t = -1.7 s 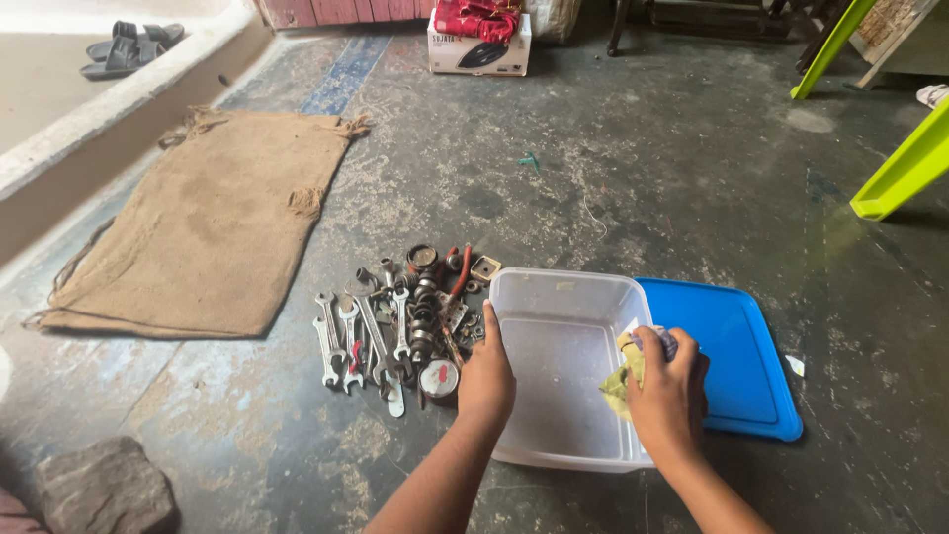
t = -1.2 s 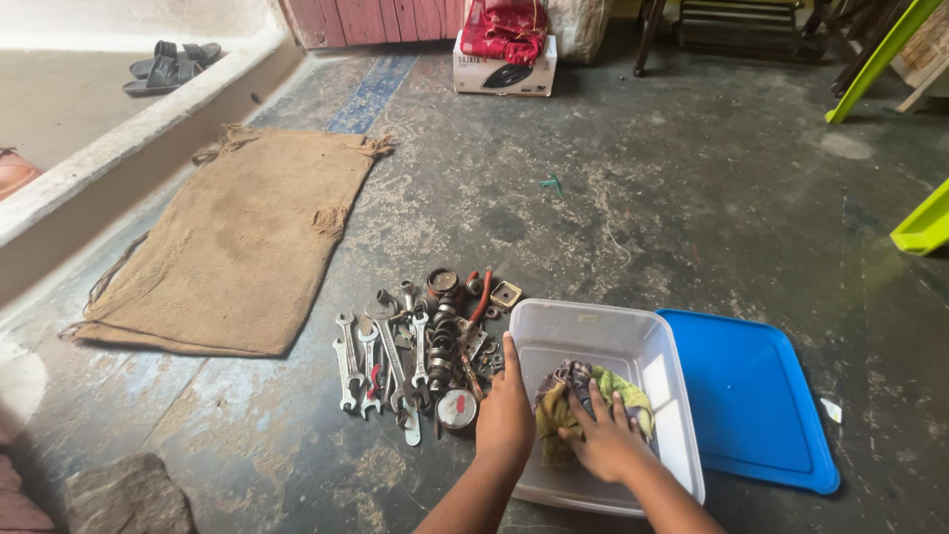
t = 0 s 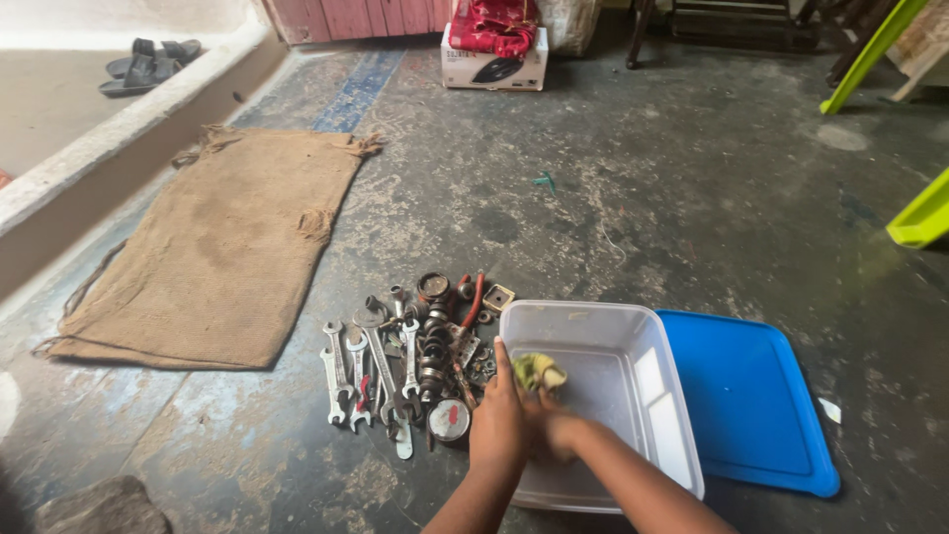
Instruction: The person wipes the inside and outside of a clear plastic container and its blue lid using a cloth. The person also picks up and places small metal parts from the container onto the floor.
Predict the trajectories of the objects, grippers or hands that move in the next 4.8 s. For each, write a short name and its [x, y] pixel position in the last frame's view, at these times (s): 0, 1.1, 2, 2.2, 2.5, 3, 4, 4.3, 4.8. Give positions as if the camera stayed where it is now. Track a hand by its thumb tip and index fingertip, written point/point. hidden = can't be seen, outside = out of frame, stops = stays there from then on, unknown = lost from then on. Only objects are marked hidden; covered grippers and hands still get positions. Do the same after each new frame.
yellow-green patterned cloth: [537, 380] [537, 361] [592, 424] [583, 411] [582, 396] [573, 390] [560, 382] [552, 423] [558, 391]
left hand: [522, 405]/[487, 341] [511, 408]/[491, 336] [503, 412]/[484, 337] [503, 413]/[482, 338] [503, 408]/[484, 336] [510, 404]/[483, 336] [511, 399]/[483, 335] [506, 403]/[483, 333] [520, 399]/[484, 336]
right hand: [523, 454]/[497, 408] [538, 415]/[517, 364] [622, 479]/[559, 432] [596, 454]/[575, 384] [550, 454]/[564, 385] [531, 439]/[562, 378] [561, 430]/[545, 383] [529, 490]/[525, 415] [541, 428]/[536, 380]

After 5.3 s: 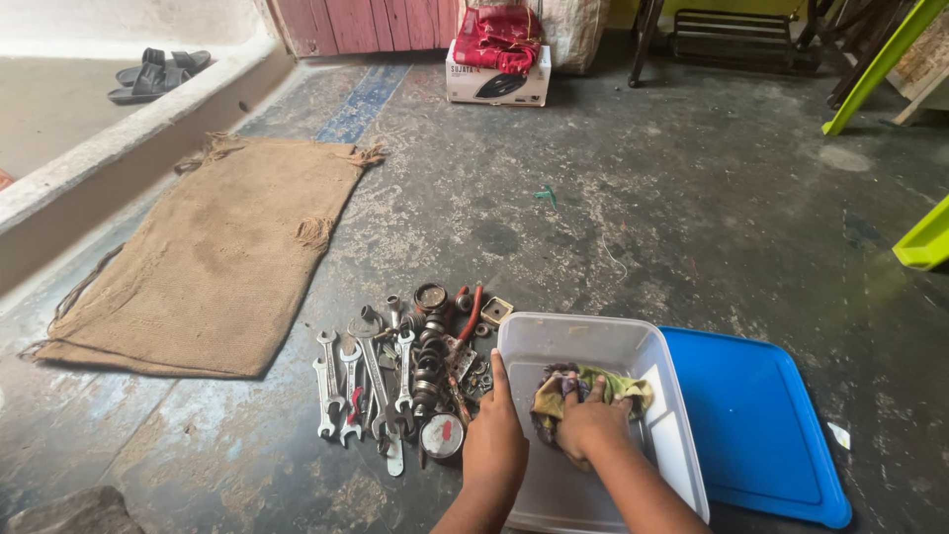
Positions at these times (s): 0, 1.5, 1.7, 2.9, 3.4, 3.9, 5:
clear plastic container: [596, 420] [596, 421] [597, 420] [599, 426] [600, 427] [613, 432] [631, 416]
yellow-green patterned cloth: [584, 396] [539, 369] [551, 375] [545, 406] [618, 444] [586, 520] [588, 447]
left hand: [503, 427]/[485, 352] [515, 417]/[486, 351] [506, 424]/[487, 351] [522, 422]/[490, 352] [511, 430]/[495, 352] [509, 419]/[506, 349] [678, 387]/[598, 320]
right hand: [577, 441]/[575, 378] [529, 412]/[508, 388] [550, 398]/[534, 371] [539, 479]/[512, 435] [620, 469]/[626, 464] outside/[594, 529] [566, 449]/[581, 415]

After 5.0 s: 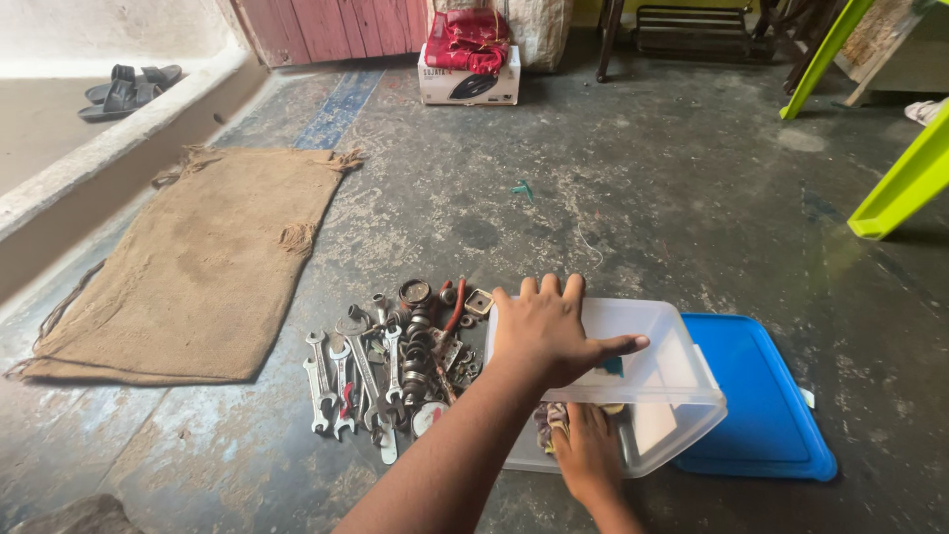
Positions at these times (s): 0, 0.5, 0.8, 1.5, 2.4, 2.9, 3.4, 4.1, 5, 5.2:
clear plastic container: [608, 383] [608, 386] [569, 379] [601, 373] [598, 366] [596, 372] [552, 371] [568, 366] [578, 366] [574, 371]
yellow-green patterned cloth: [575, 423] [557, 421] [612, 408] [597, 420] [609, 378] [621, 370] [635, 361] [590, 398] [551, 435] [583, 401]
left hand: [647, 350]/[574, 297] [643, 352]/[583, 296] [585, 338]/[542, 287] [494, 347]/[482, 312] [639, 398]/[623, 315] [617, 407]/[622, 311] [533, 435]/[515, 332] [561, 384]/[525, 302] [631, 385]/[583, 280] [618, 385]/[577, 282]
right hand: [555, 426]/[568, 393] [531, 441]/[541, 403] [588, 429]/[596, 386] [549, 442]/[560, 409] [593, 397]/[595, 363] [514, 445]/[519, 414] [586, 392]/[589, 363] [552, 428]/[561, 389] [496, 457]/[494, 417] [546, 424]/[548, 415]

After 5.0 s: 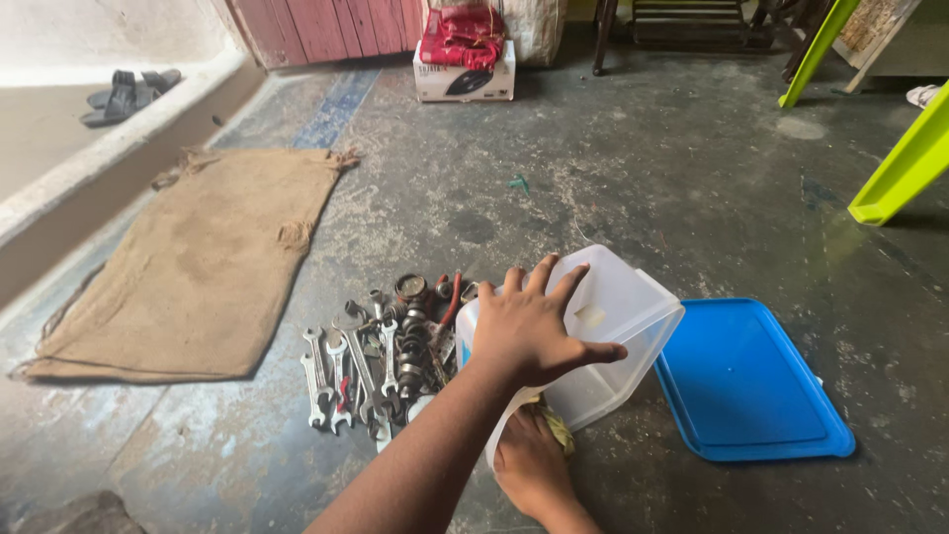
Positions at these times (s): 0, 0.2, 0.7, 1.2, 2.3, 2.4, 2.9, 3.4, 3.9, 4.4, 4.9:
clear plastic container: [572, 347] [569, 352] [563, 345] [556, 354] [572, 361] [575, 365] [569, 366] [571, 360] [565, 365] [539, 330] [545, 340]
yellow-green patterned cloth: [549, 420] [580, 388] [538, 411] [589, 364] [619, 394] [624, 397] [568, 378] [539, 437] [597, 394] [568, 364] [529, 400]
left hand: [624, 363]/[577, 264] [611, 363]/[571, 266] [605, 363]/[565, 267] [573, 377]/[524, 248] [619, 392]/[597, 296] [601, 401]/[592, 300] [581, 402]/[589, 298] [585, 394]/[586, 294] [577, 396]/[567, 289] [505, 398]/[436, 306] [504, 435]/[445, 351]
right hand: [494, 442]/[493, 404] [544, 410]/[546, 402] [488, 426]/[490, 398] [575, 396]/[562, 379] [580, 403]/[579, 387] [570, 403]/[571, 379] [536, 406]/[541, 385] [496, 413]/[496, 379] [553, 421]/[543, 396] [552, 398]/[541, 376] [494, 422]/[482, 405]

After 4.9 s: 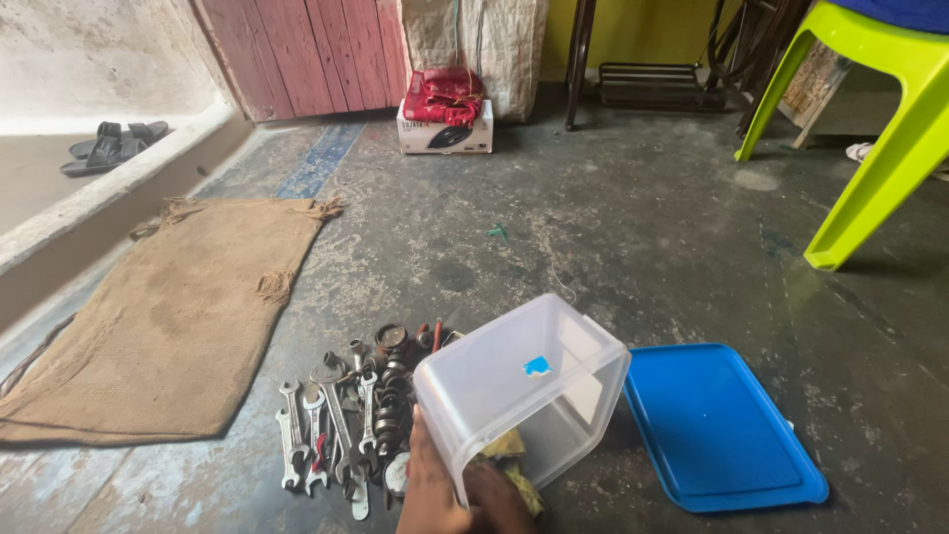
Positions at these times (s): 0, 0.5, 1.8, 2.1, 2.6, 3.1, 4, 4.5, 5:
clear plastic container: [522, 398] [503, 364] [556, 405] [562, 407] [578, 396] [559, 404] [560, 406] [538, 397] [562, 416]
yellow-green patterned cloth: [507, 460] [511, 413] [563, 314] [562, 308] [513, 317] [606, 316] [638, 330] [615, 320] [559, 351]
left hand: [481, 500]/[421, 412] [485, 387]/[404, 356] [500, 310]/[495, 339] [512, 314]/[493, 324] [512, 332]/[484, 324] [492, 319]/[489, 326] [485, 320]/[487, 333] [431, 355]/[451, 366] [453, 380]/[456, 379]
right hand: [472, 485]/[459, 466] [528, 411]/[521, 397] [557, 322]/[577, 304] [551, 314]/[571, 287] [494, 325]/[505, 301] [602, 327]/[612, 296] [622, 317]/[620, 302] [613, 291]/[605, 312] [547, 375]/[545, 339]

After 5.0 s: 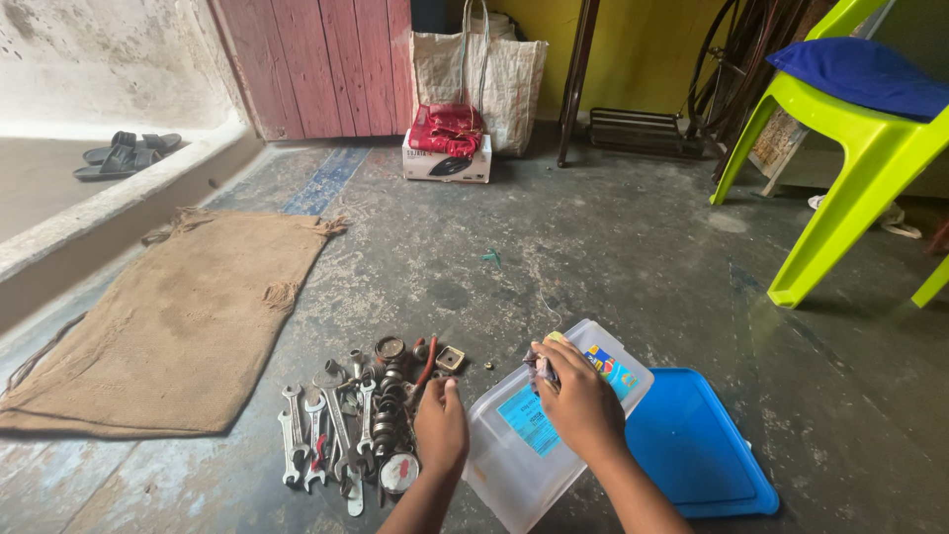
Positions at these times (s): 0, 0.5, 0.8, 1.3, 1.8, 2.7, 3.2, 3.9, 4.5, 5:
clear plastic container: [552, 421] [564, 426] [560, 424] [559, 426] [563, 422] [525, 406] [550, 397] [545, 399] [548, 401] [562, 429]
yellow-green patterned cloth: [550, 359] [553, 355] [512, 368] [616, 347] [527, 363] [491, 367] [520, 344] [519, 344] [631, 354] [561, 367]
left hand: [451, 386]/[453, 387] [493, 356]/[490, 375] [476, 355]/[478, 376] [489, 351]/[489, 375] [482, 352]/[480, 376] [430, 412]/[418, 403] [492, 341]/[479, 363] [485, 353]/[467, 376] [468, 378]/[471, 390] [463, 400]/[484, 410]
right hand: [539, 381]/[537, 348] [525, 372]/[539, 339] [497, 381]/[496, 356] [608, 354]/[608, 328] [507, 382]/[502, 359] [476, 384]/[486, 349] [510, 358]/[519, 328] [506, 361]/[519, 319] [626, 332]/[629, 328] [546, 389]/[557, 349]

